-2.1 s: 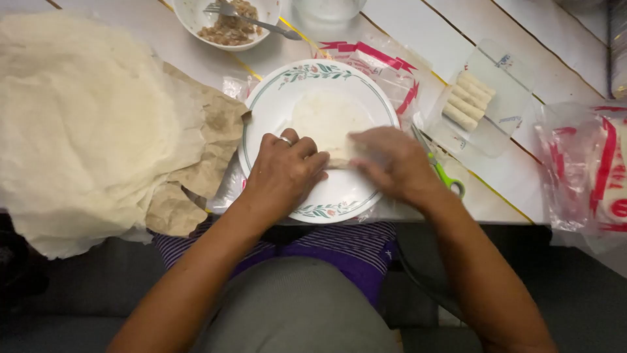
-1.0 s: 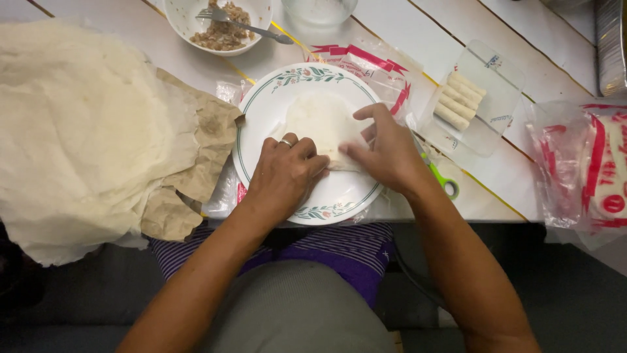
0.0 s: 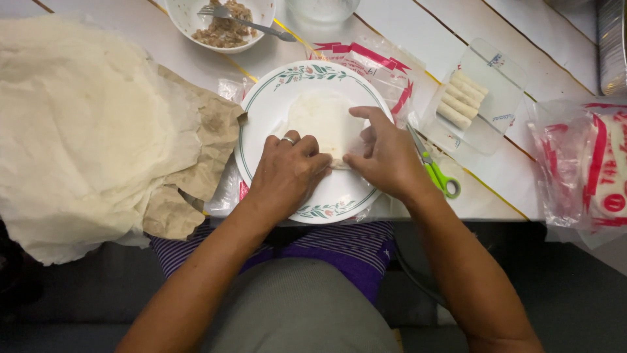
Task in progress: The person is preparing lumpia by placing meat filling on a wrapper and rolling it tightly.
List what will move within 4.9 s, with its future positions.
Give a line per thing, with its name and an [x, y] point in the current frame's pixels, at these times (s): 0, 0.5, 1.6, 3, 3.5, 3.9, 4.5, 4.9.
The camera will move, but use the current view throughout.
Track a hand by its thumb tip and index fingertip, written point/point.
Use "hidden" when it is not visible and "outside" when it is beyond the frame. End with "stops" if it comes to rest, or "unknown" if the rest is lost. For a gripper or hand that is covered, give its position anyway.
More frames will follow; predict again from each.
left hand: [326, 164]/[328, 159] [327, 164]/[330, 159] [329, 165]/[333, 161] [326, 165]/[331, 163] [325, 166]/[332, 162] [308, 174]/[320, 158] [288, 170]/[289, 165] [284, 168]/[285, 171]
right hand: [350, 158]/[356, 113] [338, 152]/[346, 115] [362, 140]/[337, 118] [331, 120]/[329, 109] [333, 139]/[331, 130] [326, 170]/[322, 154] [313, 168]/[308, 160] [313, 166]/[300, 158]

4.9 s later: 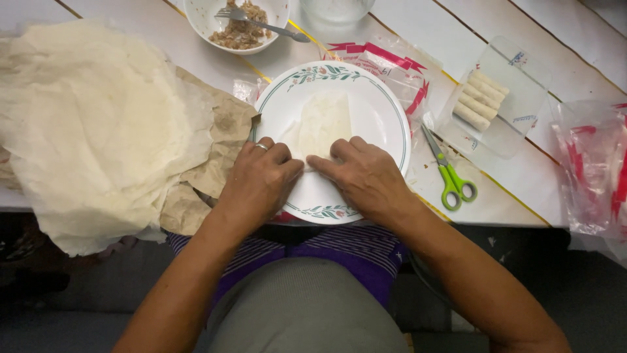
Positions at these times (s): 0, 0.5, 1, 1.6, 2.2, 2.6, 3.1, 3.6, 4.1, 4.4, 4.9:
left hand: [295, 167]/[296, 171] [293, 167]/[292, 171] [300, 158]/[299, 153] [309, 156]/[298, 134] [318, 173]/[320, 151] [321, 181]/[324, 160] [316, 183]/[316, 164] [316, 188]/[319, 171] [331, 190]/[327, 166] [333, 193]/[328, 168] [332, 196]/[326, 174]
right hand: [324, 166]/[311, 158] [324, 166]/[310, 160] [323, 168]/[314, 160] [324, 172]/[313, 160] [327, 176]/[320, 163] [327, 141]/[325, 135] [317, 142]/[322, 140] [317, 142]/[320, 138] [319, 147]/[322, 139] [307, 136]/[320, 130] [316, 125]/[318, 128]

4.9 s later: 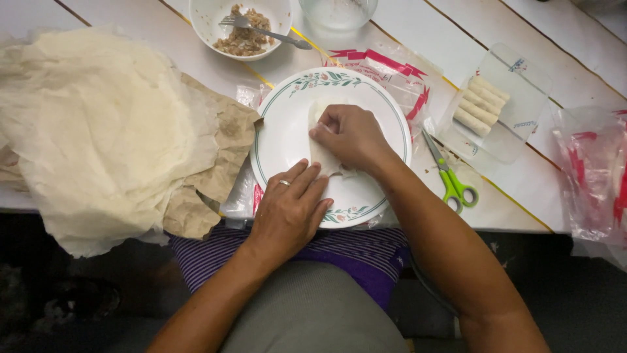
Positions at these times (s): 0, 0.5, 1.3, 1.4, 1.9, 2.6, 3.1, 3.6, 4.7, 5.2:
lumpia wrapper with meat filling: [321, 145] [322, 146] [323, 140] [323, 140] [324, 142] [325, 143] [331, 137] stops
left hand: [333, 199]/[328, 178] [328, 204]/[324, 172] [334, 200]/[329, 163] [334, 199]/[329, 164] [333, 199]/[328, 165] [336, 195]/[325, 157] [334, 195]/[323, 158] [335, 197]/[328, 152] [335, 198]/[323, 155] [333, 202]/[322, 155]
right hand: [318, 129]/[320, 132] [317, 132]/[318, 127] [316, 129]/[318, 127] [317, 129]/[319, 127] [321, 119]/[321, 116] [321, 113]/[322, 113] [352, 105]/[353, 90] [342, 142]/[348, 114] [345, 81]/[337, 66] [326, 32]/[337, 24]

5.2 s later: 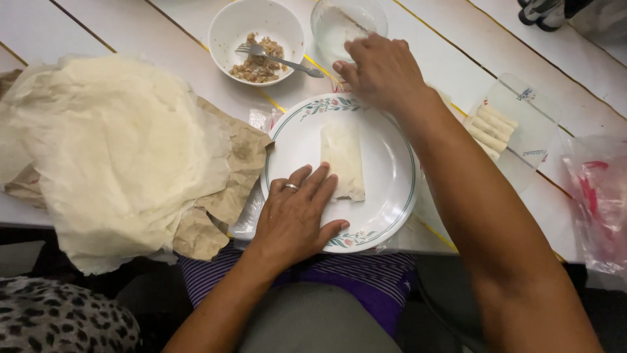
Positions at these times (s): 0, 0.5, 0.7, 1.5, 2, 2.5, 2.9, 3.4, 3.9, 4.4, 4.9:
right hand: [340, 63]/[350, 54] [341, 55]/[357, 69] [358, 77]/[354, 48] [332, 185]/[315, 148] [349, 201]/[338, 156] [366, 220]/[348, 169] [361, 227]/[345, 183] [361, 198]/[350, 154] [327, 182]/[313, 144] [352, 197]/[337, 160] [366, 219]/[340, 178]

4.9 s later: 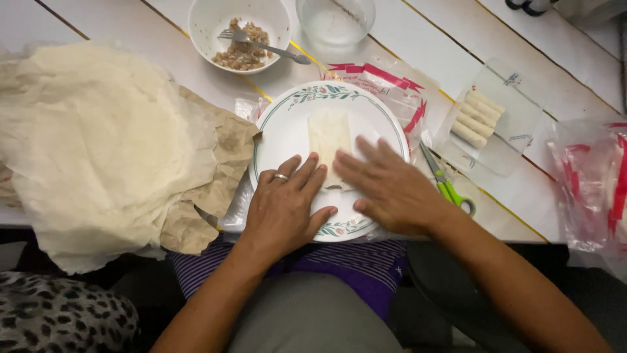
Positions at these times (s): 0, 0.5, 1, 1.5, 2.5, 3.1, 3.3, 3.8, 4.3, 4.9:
left hand: [332, 209]/[323, 169] [332, 210]/[324, 168] [331, 210]/[323, 168] [331, 209]/[325, 168] [325, 217]/[324, 162] [319, 195]/[327, 178] [320, 190]/[324, 178] [324, 188]/[330, 180] [324, 179]/[325, 173] [320, 177]/[324, 169]
right hand: [355, 206]/[328, 167] [340, 168]/[332, 125] [325, 154]/[312, 114] [335, 192]/[317, 155] [329, 195]/[325, 182] [332, 190]/[330, 180] [343, 191]/[343, 175] [341, 185]/[340, 178] [340, 182]/[338, 169] [345, 185]/[338, 155]

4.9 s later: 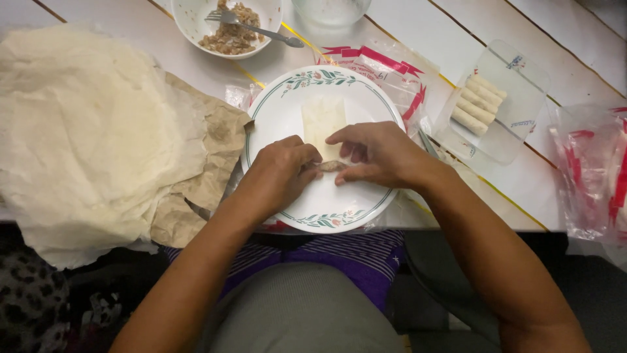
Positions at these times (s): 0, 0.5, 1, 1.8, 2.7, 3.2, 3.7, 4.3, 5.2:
left hand: [313, 169]/[316, 161] [313, 165]/[316, 156] [309, 170]/[314, 157] [310, 167]/[315, 160] [313, 166]/[318, 155] [312, 161]/[317, 155] [310, 160]/[318, 154] [312, 159]/[319, 148] [304, 157]/[305, 138]
right hand: [339, 177]/[331, 146] [342, 164]/[336, 157] [344, 161]/[336, 158] [345, 167]/[344, 138] [343, 161]/[340, 155] [340, 166]/[335, 158] [336, 157]/[332, 154] [336, 160]/[331, 151] [344, 154]/[339, 150]

